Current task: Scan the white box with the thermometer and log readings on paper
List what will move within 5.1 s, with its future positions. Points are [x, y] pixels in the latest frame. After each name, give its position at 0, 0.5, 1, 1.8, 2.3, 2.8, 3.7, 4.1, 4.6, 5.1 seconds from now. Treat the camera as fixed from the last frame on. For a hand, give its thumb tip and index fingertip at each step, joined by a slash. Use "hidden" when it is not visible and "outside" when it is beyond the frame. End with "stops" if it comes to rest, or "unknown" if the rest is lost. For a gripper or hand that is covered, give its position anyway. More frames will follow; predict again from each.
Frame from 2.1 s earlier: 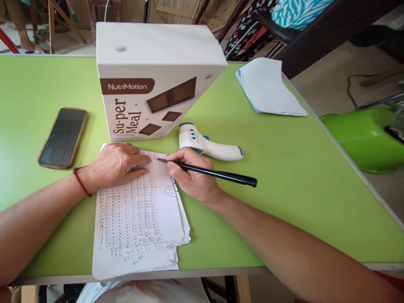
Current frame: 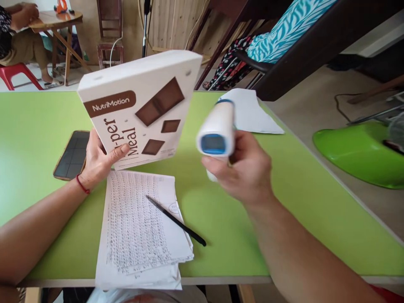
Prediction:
white NutriMotion box: [140, 111] [152, 138] [155, 136] [157, 136] [156, 134] [132, 113] [146, 116] stops
white and blue infrared thermometer: [218, 136] [204, 179] [183, 170] [181, 169] [184, 170] [188, 158] stops
black pen: [177, 221] [177, 221] [177, 221] [177, 221] [177, 221] [177, 221] [179, 194] [222, 181] [195, 178] [194, 179]
left hand: [130, 148]/[113, 128] [131, 157]/[121, 139] [136, 163]/[128, 142] [137, 165]/[127, 140] [136, 161]/[124, 134] [121, 141]/[109, 117] [121, 143]/[104, 115] [155, 200]/[148, 176] [146, 200]/[143, 180] [146, 201]/[142, 180]
right hand: [199, 160]/[208, 144] [192, 205]/[175, 183] [169, 197]/[167, 187] [169, 193]/[164, 189] [171, 194]/[170, 191] [191, 168]/[187, 157] [169, 184]/[155, 184] [180, 168]/[178, 162] [161, 173]/[163, 174] [161, 173]/[163, 176]

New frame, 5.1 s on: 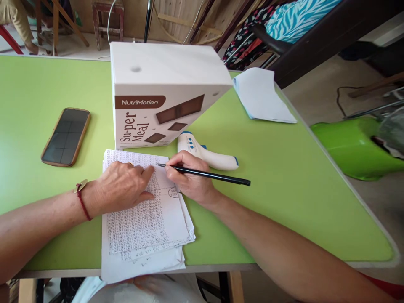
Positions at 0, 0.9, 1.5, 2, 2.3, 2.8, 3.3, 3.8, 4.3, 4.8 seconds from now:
white NutriMotion box: [163, 98] [163, 98] [163, 98] [163, 98] [163, 98] [163, 98] [163, 98] [156, 100] [175, 121] [174, 126]
white and blue infrared thermometer: [203, 153] [203, 153] [203, 153] [203, 153] [203, 153] [203, 153] [203, 153] [191, 149] [391, 139] [215, 170]
black pen: [205, 174] [206, 175] [207, 174] [209, 174] [209, 175] [210, 176] [179, 212] [176, 222] stops
left hand: [149, 195]/[145, 173] [149, 195]/[146, 172] [149, 195]/[146, 172] [149, 195]/[145, 172] [149, 195]/[146, 172] [148, 194]/[146, 171] [142, 158]/[139, 158] [136, 137]/[113, 92] [152, 146]/[132, 107] [153, 154]/[137, 120]
right hand: [168, 167]/[171, 170] [169, 168]/[171, 171] [169, 167]/[172, 171] [171, 167]/[174, 170] [171, 167]/[174, 170] [171, 167]/[176, 172] [161, 191]/[149, 190] [197, 161]/[192, 142] [296, 174]/[274, 142] [191, 197]/[194, 188]

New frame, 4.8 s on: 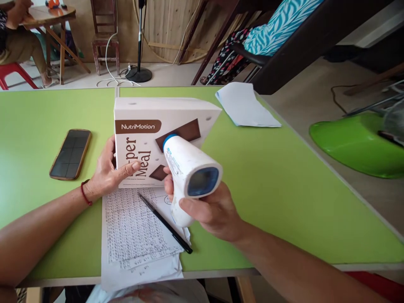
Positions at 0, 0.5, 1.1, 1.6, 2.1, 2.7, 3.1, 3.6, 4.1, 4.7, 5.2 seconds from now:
white NutriMotion box: [158, 141] [158, 140] [159, 139] [140, 119] [142, 120] stops
white and blue infrared thermometer: [188, 175] [186, 174] [187, 175] [178, 165] [187, 161] [193, 163] stops
black pen: [165, 223] [165, 223] [165, 223] [165, 223] [165, 223] [175, 184] [195, 184] stops
left hand: [141, 164]/[128, 137] [142, 164]/[129, 136] [141, 165]/[129, 138] [129, 149]/[114, 118] [121, 150]/[94, 116] [145, 184]/[142, 172] [141, 182]/[142, 178] [138, 183]/[139, 186] stops
right hand: [174, 199]/[175, 191] [172, 200]/[176, 196] [171, 200]/[177, 198] [182, 179]/[176, 162] [195, 169]/[189, 157] [177, 182]/[166, 171] [168, 174]/[161, 173] [162, 181]/[164, 184] stops

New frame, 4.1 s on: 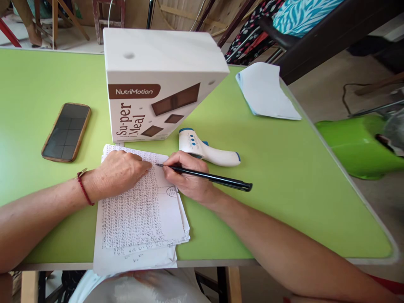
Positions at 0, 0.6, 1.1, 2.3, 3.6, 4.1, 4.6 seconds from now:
white NutriMotion box: [158, 88] [158, 88] [158, 88] [158, 88] [158, 88] [152, 91] [163, 101]
white and blue infrared thermometer: [205, 150] [205, 150] [205, 150] [205, 150] [205, 150] [193, 146] [342, 144]
black pen: [205, 176] [206, 176] [207, 176] [208, 176] [171, 214] stops
left hand: [138, 168]/[137, 173] [137, 169]/[137, 173] [136, 169]/[137, 173] [136, 168]/[138, 172] [137, 129]/[111, 109] [135, 126]/[122, 93] [137, 130]/[122, 105]
right hand: [165, 168]/[167, 172] [166, 167]/[169, 173] [167, 167]/[169, 173] [168, 167]/[172, 172] [157, 194]/[143, 194] [201, 160]/[201, 151] [240, 190]/[217, 152]

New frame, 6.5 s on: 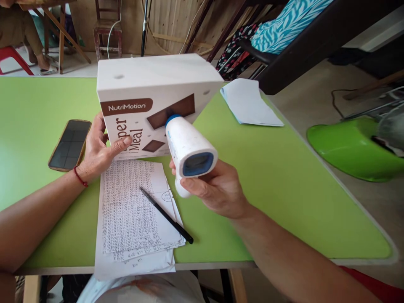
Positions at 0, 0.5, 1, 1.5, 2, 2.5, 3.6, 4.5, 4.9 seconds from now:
black pen: [167, 215] [167, 215] [165, 211] [186, 192] [191, 175] [187, 178] [189, 178] stops
left hand: [133, 142]/[119, 113] [129, 138]/[116, 110] [143, 162]/[141, 158] [138, 167]/[139, 165] [142, 173]/[140, 168] [141, 173]/[140, 171] stops
right hand: [178, 181]/[174, 166] [190, 167]/[183, 159] [160, 205]/[160, 207] [164, 183]/[166, 175] [161, 174]/[163, 173] [158, 173]/[162, 177] stops

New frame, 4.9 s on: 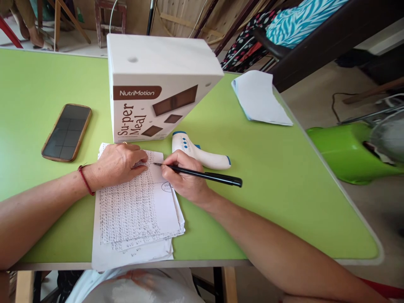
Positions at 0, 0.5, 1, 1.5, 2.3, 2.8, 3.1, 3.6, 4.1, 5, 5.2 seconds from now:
white NutriMotion box: [158, 89] [158, 89] [158, 89] [155, 93] [173, 121] [171, 121] [172, 121] [173, 119] [178, 115] [153, 93] [159, 91]
white and blue infrared thermometer: [197, 151] [197, 151] [197, 151] [185, 148] [262, 159] [215, 162] [213, 162] [217, 161] [216, 161] [188, 150] [201, 154]
black pen: [199, 174] [200, 173] [181, 203] [167, 213] stops
left hand: [143, 165]/[142, 164] [143, 165]/[141, 164] [140, 146]/[142, 140] [133, 134]/[114, 93] [147, 147]/[132, 107] [147, 151]/[133, 110] [146, 151]/[133, 108] [147, 151]/[134, 109] [149, 150]/[133, 104] [128, 128]/[100, 80] [141, 145]/[120, 106]
right hand: [164, 167]/[169, 170] [163, 167]/[169, 172] [166, 181]/[153, 178] [189, 160]/[181, 139] [218, 203]/[204, 168] [192, 194]/[182, 175] [190, 197]/[179, 176] [194, 198]/[187, 187] [194, 200]/[186, 181] [193, 161]/[189, 142] [167, 191]/[173, 187]

